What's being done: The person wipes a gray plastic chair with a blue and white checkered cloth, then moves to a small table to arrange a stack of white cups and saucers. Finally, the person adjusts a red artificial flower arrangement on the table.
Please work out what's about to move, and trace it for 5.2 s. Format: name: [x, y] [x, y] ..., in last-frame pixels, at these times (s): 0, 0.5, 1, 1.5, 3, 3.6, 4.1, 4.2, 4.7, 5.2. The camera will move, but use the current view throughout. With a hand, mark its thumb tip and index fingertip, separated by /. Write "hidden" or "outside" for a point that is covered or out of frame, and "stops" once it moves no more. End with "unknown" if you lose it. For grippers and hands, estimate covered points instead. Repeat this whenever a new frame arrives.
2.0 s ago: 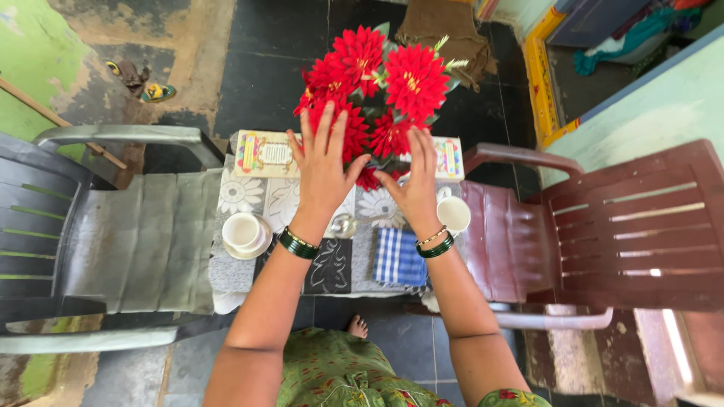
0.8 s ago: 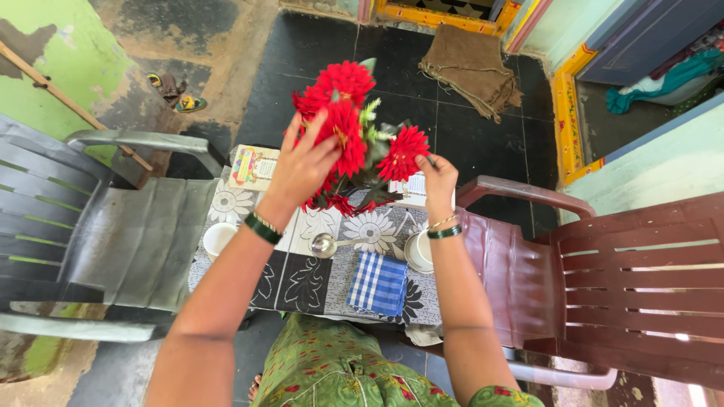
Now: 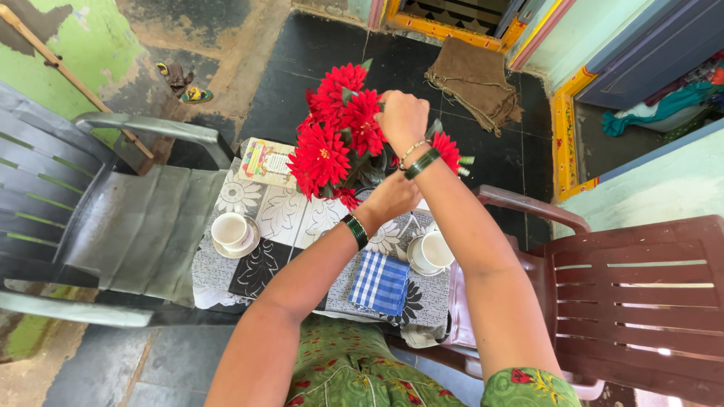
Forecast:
red artificial flower arrangement: [362, 138] [349, 142] [354, 123] [368, 126] [371, 126] [374, 125] [377, 132] [375, 134] [373, 128] [367, 133]
left hand: [414, 193]/[419, 183] [352, 176]/[344, 138] [350, 165]/[349, 126] [383, 154]/[395, 127] [342, 165]/[323, 133] [344, 150]/[322, 122] [344, 137]/[327, 105] [349, 138]/[330, 106] [377, 188]/[357, 151] [304, 165]/[306, 137]
right hand: [376, 117]/[381, 104] [393, 140]/[424, 110] [369, 153]/[410, 134] [386, 151]/[414, 132] [366, 159]/[386, 127] [345, 188]/[365, 162] [330, 209]/[350, 184] [324, 215]/[342, 189] [312, 190]/[306, 165] [319, 199]/[320, 176]

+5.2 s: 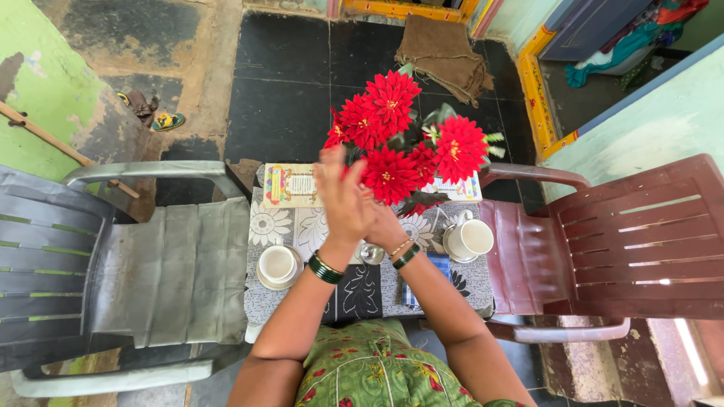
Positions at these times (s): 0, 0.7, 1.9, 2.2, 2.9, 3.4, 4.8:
left hand: [368, 190]/[361, 161] [387, 203]/[354, 179] [378, 159]/[373, 152] [384, 156]/[376, 157] [374, 175]/[374, 148] [361, 198]/[358, 195] [389, 145]/[380, 119]
right hand: [356, 212]/[352, 189] [388, 179]/[388, 151] [394, 218]/[379, 199] [381, 225]/[357, 212] [404, 204]/[414, 186] [408, 161]/[418, 157] [436, 166]/[462, 145]

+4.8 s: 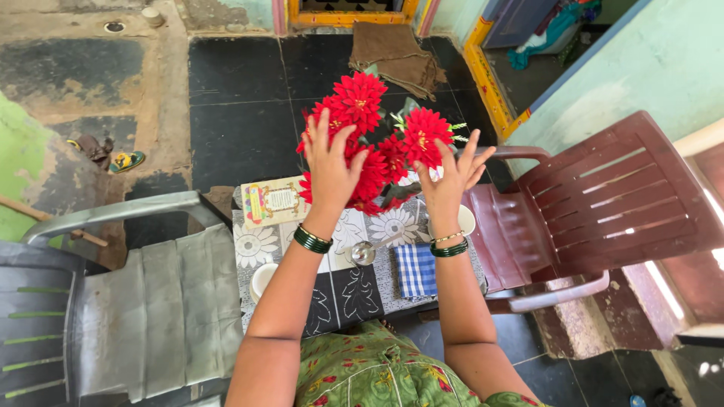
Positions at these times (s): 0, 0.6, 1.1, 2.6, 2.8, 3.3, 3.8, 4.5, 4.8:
left hand: [365, 152]/[353, 129] [388, 147]/[386, 146] [401, 178]/[395, 182] [365, 175]/[366, 161] [363, 178]/[362, 164] [363, 162]/[362, 152] [371, 194]/[368, 186] [435, 188]/[433, 176] [437, 199]/[438, 189]
right hand: [413, 165]/[434, 142] [428, 141]/[443, 137] [426, 108]/[440, 111] [403, 133]/[409, 127] [406, 130]/[410, 118] [398, 174]/[405, 169] [411, 129]/[414, 131] [388, 147]/[393, 142] [396, 133]/[400, 132]

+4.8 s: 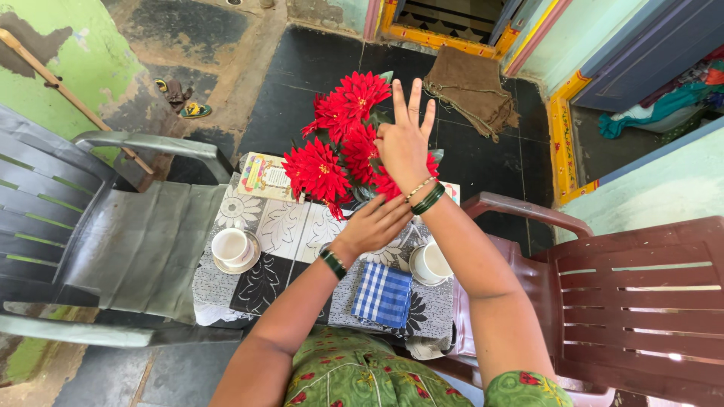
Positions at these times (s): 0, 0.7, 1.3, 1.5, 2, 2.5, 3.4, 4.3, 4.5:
red artificial flower arrangement: [356, 147] [359, 144] [363, 143] [363, 145] [357, 147] [345, 149] [341, 147] [370, 155] [371, 153]
left hand: [400, 220]/[405, 211] [367, 169]/[374, 143] [365, 171]/[366, 154] [360, 180]/[364, 162] [361, 181]/[364, 158] [315, 175]/[301, 144] [335, 144]/[319, 101] [370, 147]/[351, 109] [372, 146]/[355, 107]
right hand: [378, 138]/[383, 138] [373, 201]/[399, 174] [396, 183]/[423, 159] [401, 176]/[427, 153] [386, 179]/[416, 154] [364, 176]/[398, 150] [342, 126]/[356, 84] [386, 145]/[407, 121] [384, 146]/[406, 121]

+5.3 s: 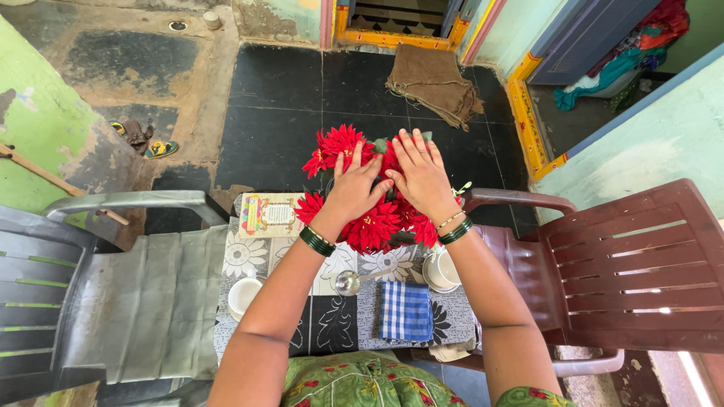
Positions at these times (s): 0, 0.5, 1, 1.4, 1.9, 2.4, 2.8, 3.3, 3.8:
red artificial flower arrangement: [377, 189] [372, 192] [370, 188] [368, 189] [359, 187] [355, 182] [363, 183] [361, 186] [369, 187]
left hand: [391, 182]/[379, 156] [353, 169]/[338, 143] [344, 164]/[331, 139] [344, 165]/[334, 139] [324, 175]/[316, 146] [305, 202]/[286, 176] [316, 226]/[298, 202] [324, 247]/[312, 214] [354, 276]/[351, 249]
right hand: [389, 172]/[396, 139] [388, 177]/[395, 146] [386, 181]/[393, 150] [383, 175]/[391, 143] [356, 171]/[366, 137] [325, 217]/[340, 183] [330, 233]/[340, 203] [331, 214]/[341, 182] [298, 217]/[311, 183]

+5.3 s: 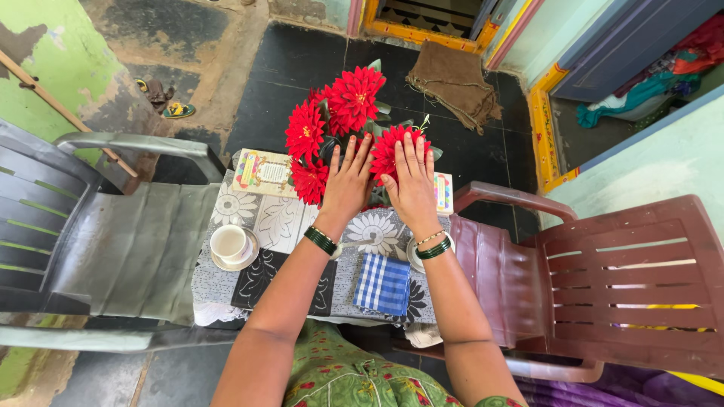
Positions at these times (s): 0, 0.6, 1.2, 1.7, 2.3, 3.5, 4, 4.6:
left hand: [373, 179]/[371, 150] [365, 167]/[368, 131] [367, 159]/[363, 127] [370, 168]/[360, 137] [364, 155]/[361, 160] [376, 167]/[381, 141] [369, 167]/[360, 142] [351, 122]/[325, 102]
right hand: [382, 173]/[400, 141] [381, 175]/[398, 145] [386, 178]/[405, 151] [400, 170]/[419, 150] [393, 168]/[412, 146] [407, 141]/[417, 117] [413, 125]/[411, 104] [413, 186]/[403, 167]

